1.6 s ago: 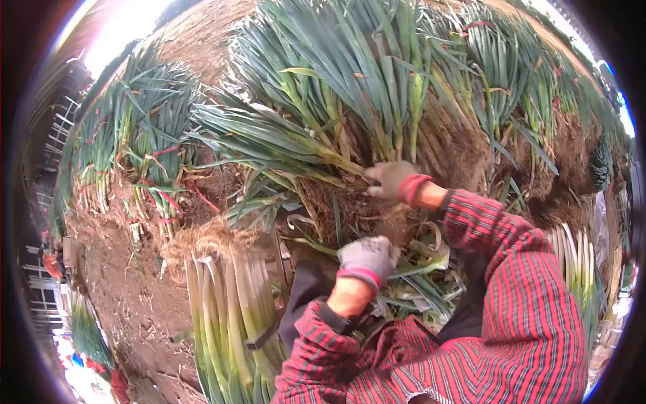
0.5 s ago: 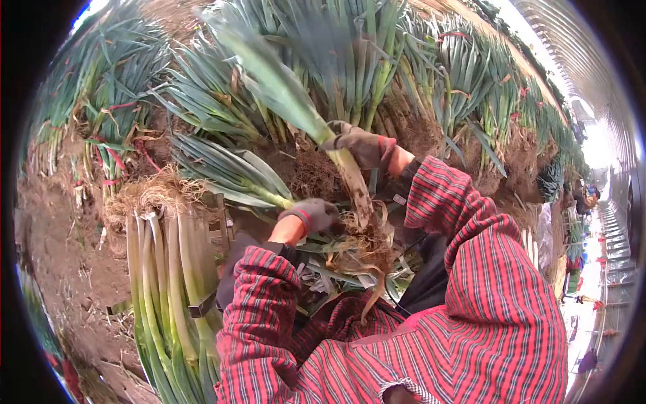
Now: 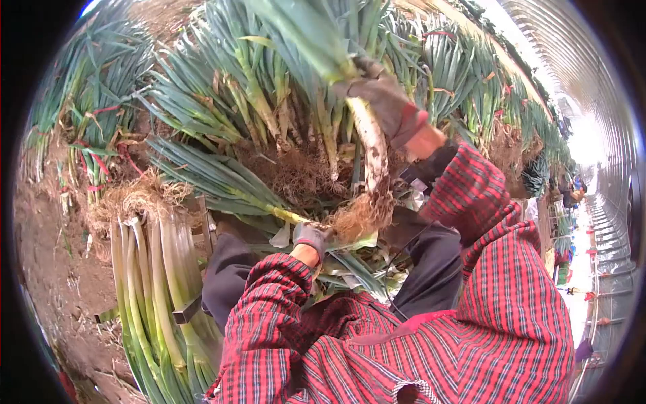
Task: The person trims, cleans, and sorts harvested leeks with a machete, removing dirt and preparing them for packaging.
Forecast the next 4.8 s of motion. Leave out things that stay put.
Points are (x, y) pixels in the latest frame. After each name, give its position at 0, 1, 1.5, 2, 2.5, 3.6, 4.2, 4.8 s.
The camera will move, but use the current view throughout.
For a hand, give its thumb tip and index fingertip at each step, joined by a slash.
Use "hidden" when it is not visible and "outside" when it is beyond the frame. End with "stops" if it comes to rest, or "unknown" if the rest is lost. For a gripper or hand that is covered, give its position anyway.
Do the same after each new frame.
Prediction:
large leek with roots: (345, 81) (539, 33) (461, 86) (333, 148) (308, 131) (286, 135) (321, 144) (314, 139)
slender leek with dark leaves: (247, 197) (251, 188) (224, 181) stops
left hand: (322, 246)/(331, 228) (332, 207)/(331, 205) (350, 114)/(351, 99) (322, 129)/(325, 122) (288, 130)/(287, 117) (289, 139)/(276, 125) (322, 136)/(320, 110) (320, 147)/(325, 133)

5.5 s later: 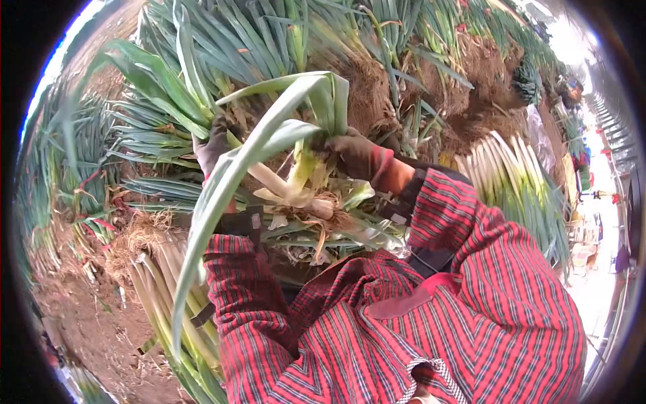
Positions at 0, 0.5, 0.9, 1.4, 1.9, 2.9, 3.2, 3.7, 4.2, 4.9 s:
large leek with roots: (224, 141) (201, 151) (193, 161) (127, 128) (217, 74) (416, 59) (449, 75) (433, 89) (432, 100) (456, 100)
outer leek leaves and sheath: (321, 126) (387, 180) (454, 195) (375, 170) stops
left hand: (217, 117)/(206, 115) (183, 129)/(187, 130) (171, 140)/(174, 140) (99, 94)/(106, 97) (125, 50)/(178, 18) (334, 56)/(331, 27) (417, 142)/(400, 113) (411, 127)/(401, 110) (398, 124)/(397, 123) (321, 240)/(316, 221)
right hand: (314, 147)/(305, 142) (377, 196)/(377, 191) (459, 193)/(454, 196) (395, 186)/(405, 181) (390, 177)/(375, 152) (428, 42)/(398, 39) (465, 60)/(441, 50) (441, 76)/(430, 70) (440, 88)/(429, 84) (466, 90)/(458, 82)

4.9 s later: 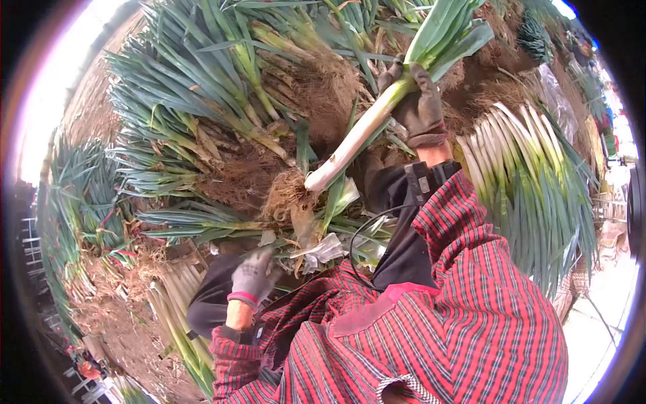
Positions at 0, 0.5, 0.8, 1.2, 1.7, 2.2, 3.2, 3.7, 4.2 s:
large leek with roots: (402, 86) (375, 91) (376, 92) (385, 94) (402, 102) (399, 104) (421, 107) (419, 107) (422, 113)
left hand: (277, 266)/(271, 249) (352, 149)/(343, 136) (347, 146)/(346, 142) (291, 166)/(303, 169) (318, 243)/(306, 213) (314, 223)/(318, 213) (347, 212)/(347, 205) (345, 207)/(352, 207) (335, 219)/(340, 212)
right hand: (413, 69)/(400, 61) (389, 66)/(364, 60) (387, 70)/(359, 61) (400, 68)/(372, 58) (413, 72)/(385, 66) (416, 65)/(391, 61) (451, 69)/(422, 58) (456, 68)/(424, 58) (462, 84)/(430, 72)

